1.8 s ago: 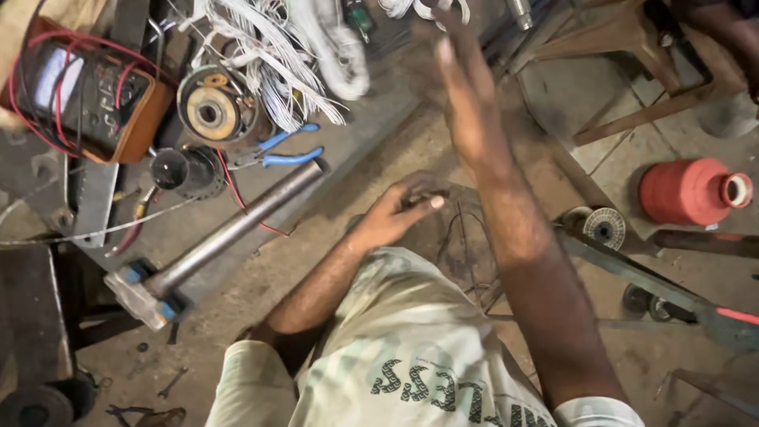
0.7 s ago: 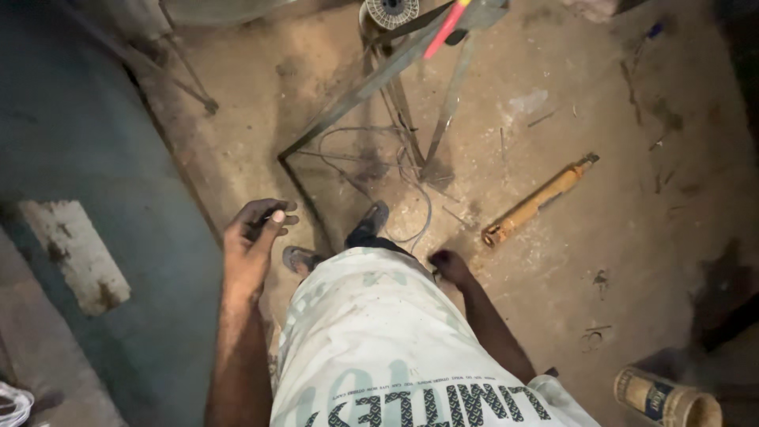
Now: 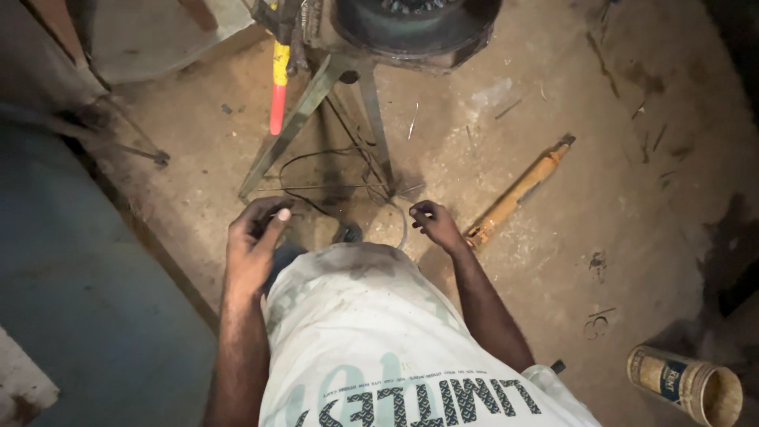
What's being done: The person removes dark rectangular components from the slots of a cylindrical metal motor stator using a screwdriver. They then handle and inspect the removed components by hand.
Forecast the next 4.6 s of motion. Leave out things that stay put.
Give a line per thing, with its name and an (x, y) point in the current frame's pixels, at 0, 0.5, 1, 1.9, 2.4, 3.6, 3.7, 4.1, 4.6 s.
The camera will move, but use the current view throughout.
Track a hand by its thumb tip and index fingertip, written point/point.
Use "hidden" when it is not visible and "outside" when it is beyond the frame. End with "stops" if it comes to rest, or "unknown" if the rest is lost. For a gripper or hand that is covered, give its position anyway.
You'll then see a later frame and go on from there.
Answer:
small dark strip pieces: (288, 213) (271, 171) (241, 162) stops
left hand: (285, 214)/(287, 204) (268, 173)/(274, 168) (232, 161)/(237, 153) stops
right hand: (405, 206)/(405, 205) (412, 158)/(416, 146) (389, 87)/(439, 13) (401, 74)/(443, 21) (410, 77)/(433, 19) (374, 97)/(436, 31) (389, 92)/(448, 36) (472, 70)/(502, 64) (479, 60)/(525, 30)

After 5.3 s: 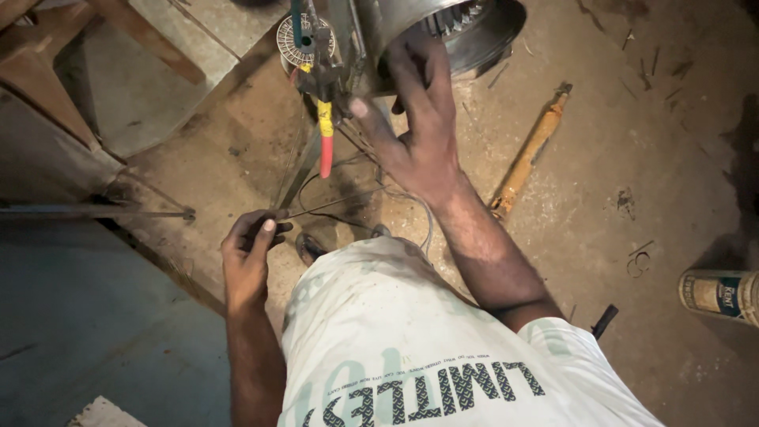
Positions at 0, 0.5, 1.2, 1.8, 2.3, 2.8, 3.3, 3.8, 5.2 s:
thin dark slot strip: hidden hidden hidden hidden hidden hidden hidden (428, 100) (414, 75)
small dark strip pieces: (282, 219) (280, 220) hidden hidden (287, 213) (277, 202) (282, 205) (285, 213) (294, 214)
left hand: (271, 222)/(274, 214) (270, 222)/(273, 214) (259, 209)/(265, 199) (281, 203)/(288, 195) (275, 211)/(280, 201) (277, 206)/(279, 196) (283, 208)/(287, 199) (277, 214)/(281, 204) (287, 214)/(291, 208)
right hand: (355, 95)/(380, 43) (379, 90)/(419, 23) (344, 105)/(386, 29) (356, 127)/(388, 63) (392, 43)/(414, 45) (420, 45)/(432, 31) (421, 36)/(447, 5) (437, 137)/(452, 146) (419, 103)/(425, 85)

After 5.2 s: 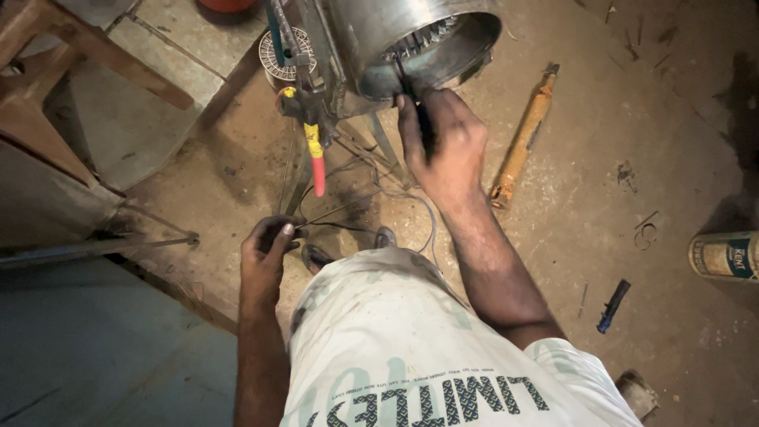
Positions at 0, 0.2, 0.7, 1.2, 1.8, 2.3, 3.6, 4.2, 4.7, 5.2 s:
thin dark slot strip: (402, 76) (410, 70) (406, 68) (428, 77) (423, 66) (423, 78) (414, 67) (401, 76) hidden hidden
left hand: (291, 228)/(294, 221) (291, 228)/(293, 221) (289, 229)/(293, 222) (287, 228)/(289, 221) (291, 229)/(294, 221) (289, 237)/(292, 230) stops
right hand: (411, 104)/(414, 85) (417, 102)/(422, 92) (416, 97)/(417, 84) (440, 110)/(449, 110) (433, 101)/(438, 95) (434, 104)/(440, 97) (427, 94)/(431, 86) (416, 105)/(415, 105) (421, 74)/(433, 53) (416, 69)/(425, 38)

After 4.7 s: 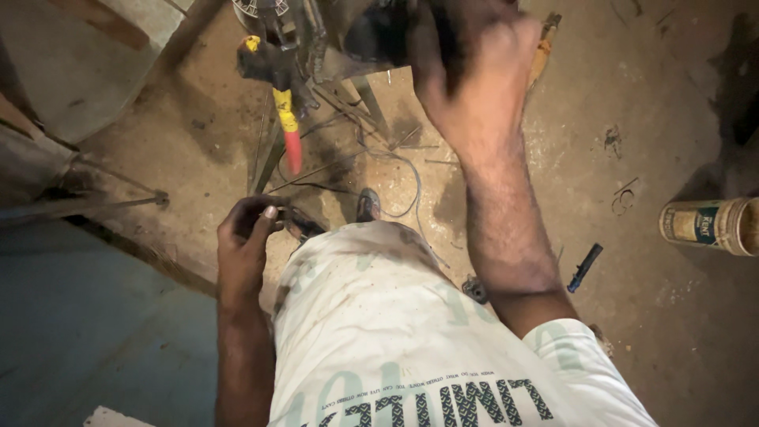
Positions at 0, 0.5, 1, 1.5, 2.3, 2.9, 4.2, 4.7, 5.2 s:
thin dark slot strip: hidden hidden hidden (324, 225) (287, 225) hidden hidden hidden hidden
small dark strip pieces: (281, 209) (276, 211) (275, 209) (304, 221) (275, 217) (232, 374) hidden hidden hidden
long green screwdriver with red band: hidden hidden hidden hidden hidden hidden outside outside (274, 383)
left hand: (273, 210)/(276, 201) (267, 212)/(271, 203) (266, 210)/(270, 200) (296, 226)/(296, 209) (273, 221)/(265, 214) (234, 385)/(231, 371) outside outside outside/(179, 424)
right hand: (428, 26)/outside (421, 18)/outside (439, 99)/(431, 76) (337, 237)/(329, 222) (316, 237)/(303, 204) (329, 258)/(307, 247) outside outside (342, 336)/(328, 306)

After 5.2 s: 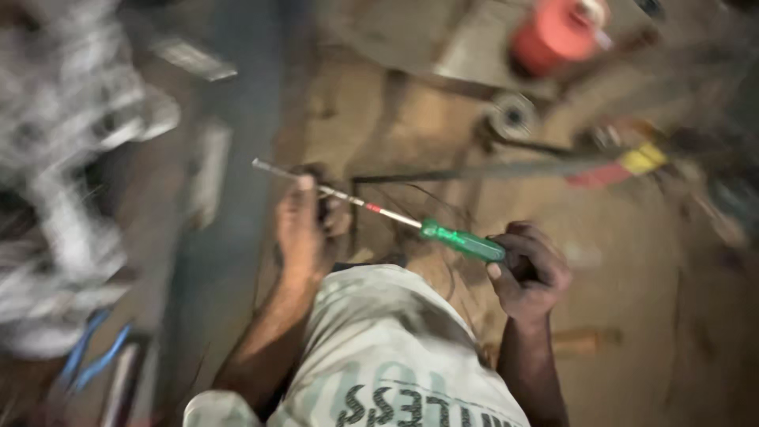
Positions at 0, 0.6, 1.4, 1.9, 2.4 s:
long green screwdriver with red band: (432, 230) (570, 276) (154, 28) hidden hidden
left hand: (306, 180)/(321, 187) (472, 186)/(473, 193) (208, 206)/(214, 193) (234, 189)/(230, 178) (253, 199)/(244, 187)
right hand: (489, 259)/(499, 239) (592, 302)/(596, 285) (208, 61)/(203, 31) outside outside

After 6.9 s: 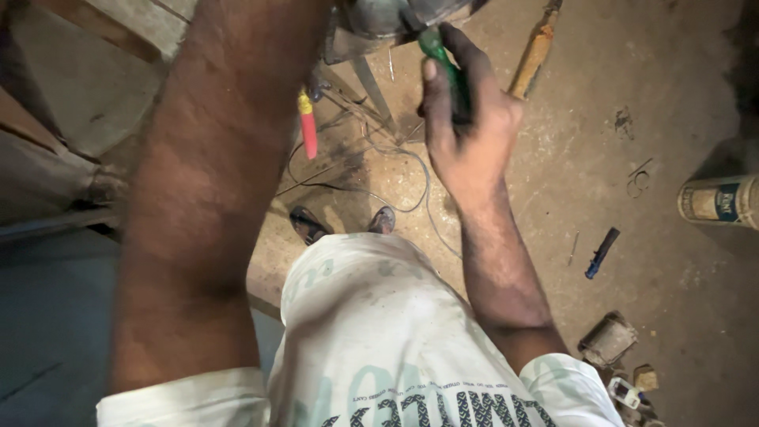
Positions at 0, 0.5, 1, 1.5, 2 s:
green screwdriver with dark shaft: (434, 47) (462, 102) (430, 108) (400, 121) (353, 153)
right hand: (437, 65)/(446, 32) (464, 117)/(476, 89) (435, 126)/(440, 96) (396, 145)/(410, 103) (363, 180)/(364, 142)

